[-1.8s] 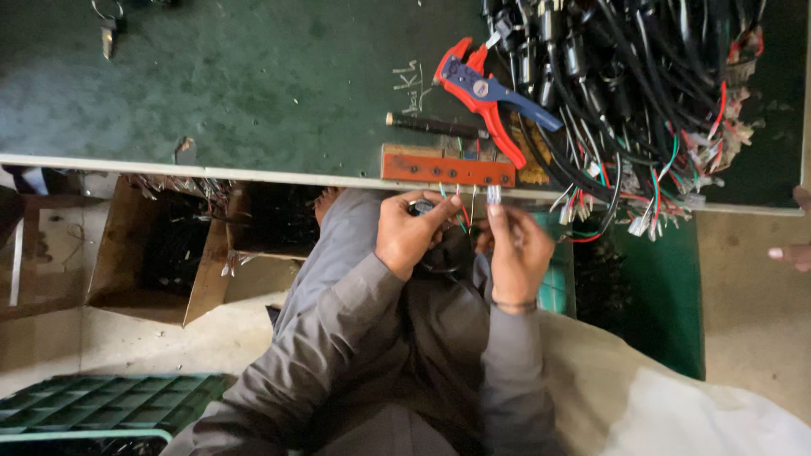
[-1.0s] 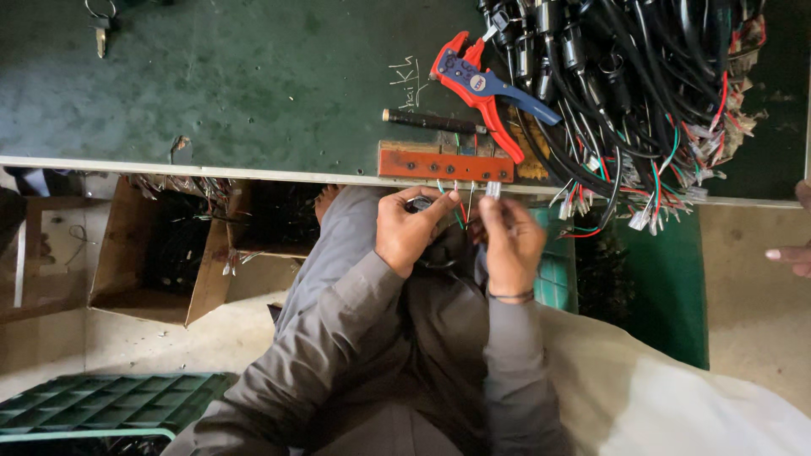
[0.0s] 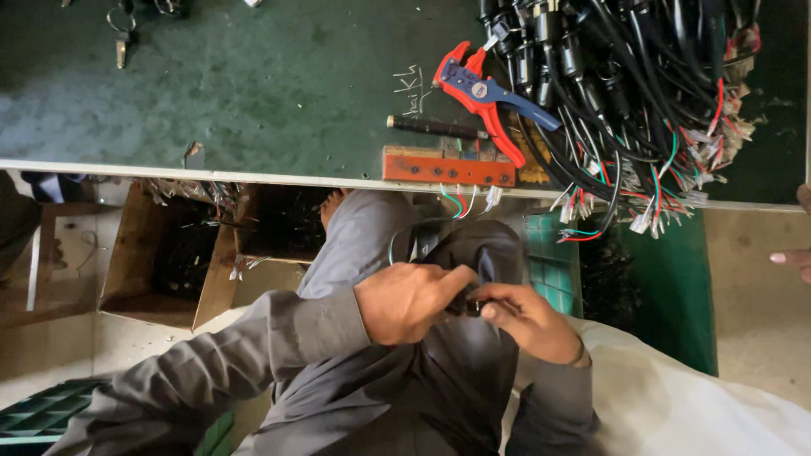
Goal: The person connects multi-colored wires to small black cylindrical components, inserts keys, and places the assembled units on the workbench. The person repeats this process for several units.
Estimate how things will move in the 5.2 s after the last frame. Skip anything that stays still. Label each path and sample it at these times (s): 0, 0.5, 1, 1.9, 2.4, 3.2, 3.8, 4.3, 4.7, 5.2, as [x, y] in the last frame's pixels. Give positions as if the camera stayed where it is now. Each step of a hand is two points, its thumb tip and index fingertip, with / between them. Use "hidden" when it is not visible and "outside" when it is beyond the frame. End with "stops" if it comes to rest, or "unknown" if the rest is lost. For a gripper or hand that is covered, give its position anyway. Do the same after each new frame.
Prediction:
black ignition switch with wires: [454, 301] [448, 297] [443, 274] [464, 266] [463, 302] [735, 27] hidden hidden hidden hidden
keys on a ring: [479, 307] [465, 300] [563, 289] [515, 281] hidden hidden hidden hidden hidden hidden
black ignition switch with wires: hidden hidden hidden hidden hidden hidden hidden outside [440, 324] [455, 265]
left hand: [437, 315]/[452, 290] [432, 306]/[447, 288] [441, 295]/[453, 264] [458, 284]/[477, 247] [445, 320]/[484, 288] [370, 301]/[360, 284] outside [222, 9]/outside [404, 352]/[429, 312] [482, 276]/[479, 244]
right hand: [478, 306]/[472, 301] [454, 317]/[458, 299] [571, 285]/[572, 277] [504, 264]/[520, 268] [509, 288]/[508, 280] [694, 126]/[692, 122] [443, 281]/[437, 271] [441, 300]/[434, 293] [612, 272]/[571, 261] [478, 281]/[464, 267]

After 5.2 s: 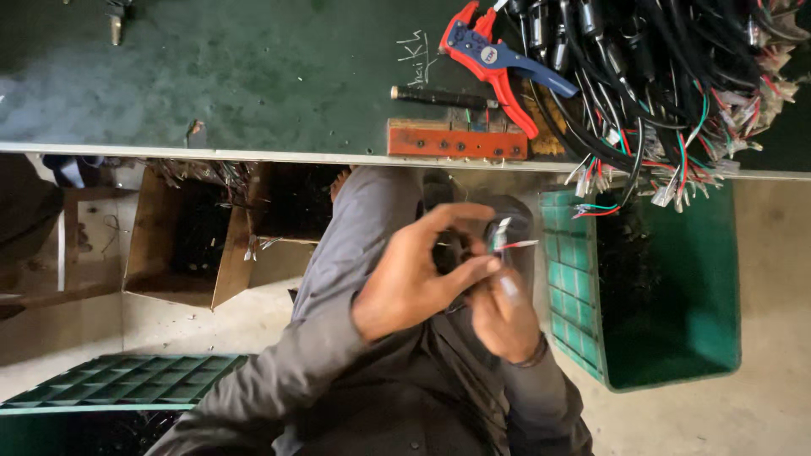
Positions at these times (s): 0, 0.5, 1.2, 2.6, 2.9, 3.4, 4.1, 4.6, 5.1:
black ignition switch with wires: [454, 251] [430, 252] [428, 210] [425, 212] [429, 208] stops
left hand: [480, 262]/[477, 229] [467, 251]/[465, 245] [440, 188]/[443, 187] [437, 175]/[437, 176] [449, 184]/[452, 194] [447, 182]/[450, 191] [446, 179]/[450, 191] [447, 180]/[449, 194] [446, 178]/[445, 183]
right hand: [480, 267]/[466, 253] [473, 268]/[473, 260] [464, 186]/[471, 189] [464, 184]/[463, 172] [472, 178]/[492, 173] [471, 190]/[474, 182] [484, 177]/[498, 170] [490, 180]/[495, 183] [459, 191]/[452, 193]

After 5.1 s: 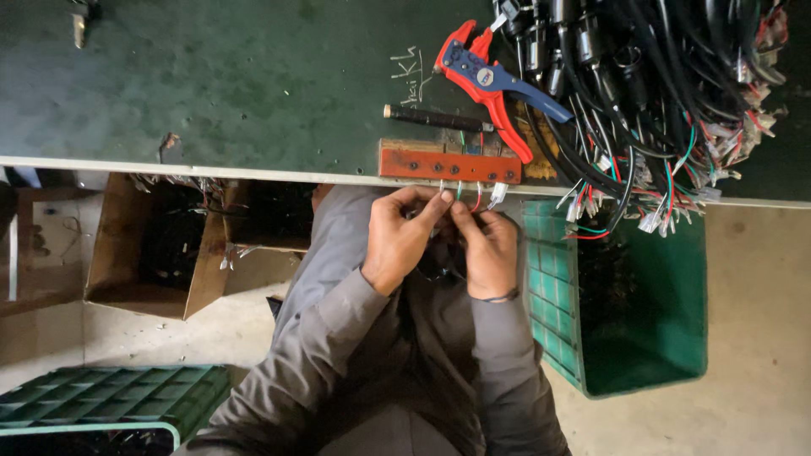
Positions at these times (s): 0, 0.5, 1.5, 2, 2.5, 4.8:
black ignition switch with wires: [431, 222] [448, 293] [435, 304] [450, 301] [461, 285] hidden
keys on a ring: hidden [490, 311] [457, 329] [486, 311] [510, 283] hidden
left hand: [450, 197]/[447, 201] [479, 338]/[485, 296] [444, 337]/[459, 315] [462, 334]/[482, 285] [469, 311]/[481, 277] outside
right hand: [459, 207]/[451, 208] [480, 211]/[464, 215] [462, 341]/[470, 323] [479, 316]/[486, 291] [540, 290]/[539, 277] [734, 110]/[737, 101]

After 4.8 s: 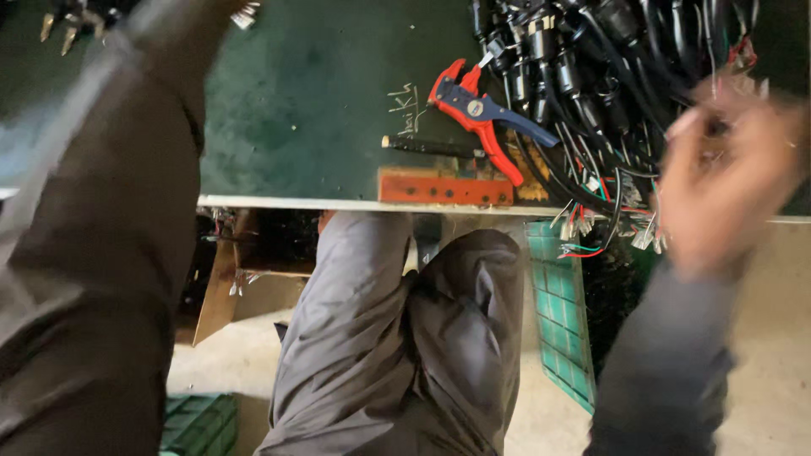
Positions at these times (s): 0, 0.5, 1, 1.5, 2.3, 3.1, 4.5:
black ignition switch with wires: hidden hidden [416, 313] [436, 314] [446, 315] [417, 254] [415, 242]
keys on a ring: hidden hidden [379, 298] [424, 305] [438, 307] [401, 244] [405, 229]
left hand: [296, 36]/[298, 22] [355, 70]/[360, 35] [410, 313]/[407, 286] [471, 313]/[463, 308] [484, 315]/[488, 304] [435, 233]/[434, 237] [436, 219]/[439, 223]
right hand: [694, 130]/[695, 121] [507, 321]/[501, 311] [571, 306]/[545, 305] [481, 328]/[471, 316] [498, 326]/[492, 311] [454, 226]/[462, 234] [469, 215]/[474, 215]

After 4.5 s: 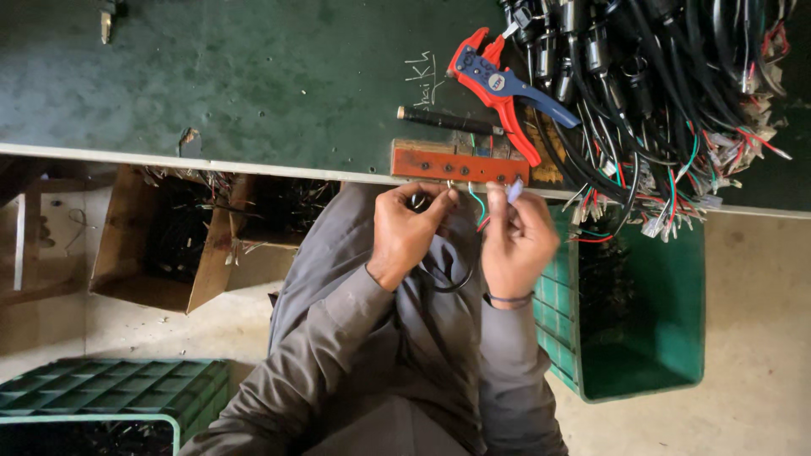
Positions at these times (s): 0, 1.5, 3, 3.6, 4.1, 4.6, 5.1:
black ignition switch with wires: [428, 215] [440, 225] [448, 247] [454, 297] [445, 300] [443, 276] [462, 284]
keys on a ring: [418, 201] hidden hidden [489, 295] [488, 309] [623, 310] [520, 307]
left hand: [452, 192]/[453, 197] [463, 204]/[466, 221] [461, 255]/[461, 209] [452, 315]/[467, 289] [446, 322]/[461, 295] [449, 299]/[470, 269] [458, 303]/[489, 272]
right hand: [489, 190]/[493, 191] [504, 189]/[498, 192] [471, 200]/[460, 206] [476, 310]/[469, 298] [474, 318]/[483, 300] [631, 316]/[619, 304] [508, 311]/[515, 301]

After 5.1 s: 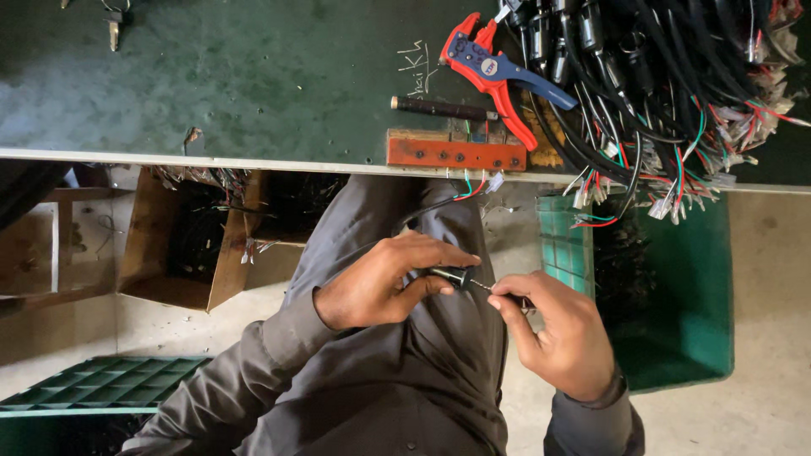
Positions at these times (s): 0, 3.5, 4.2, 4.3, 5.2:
black ignition switch with wires: hidden hidden [62, 65] [71, 62] [450, 342]
right hand: [495, 300]/[502, 290] [525, 300]/[531, 280] [539, 301]/[542, 283] [543, 303]/[546, 285] [634, 289]/[592, 278]

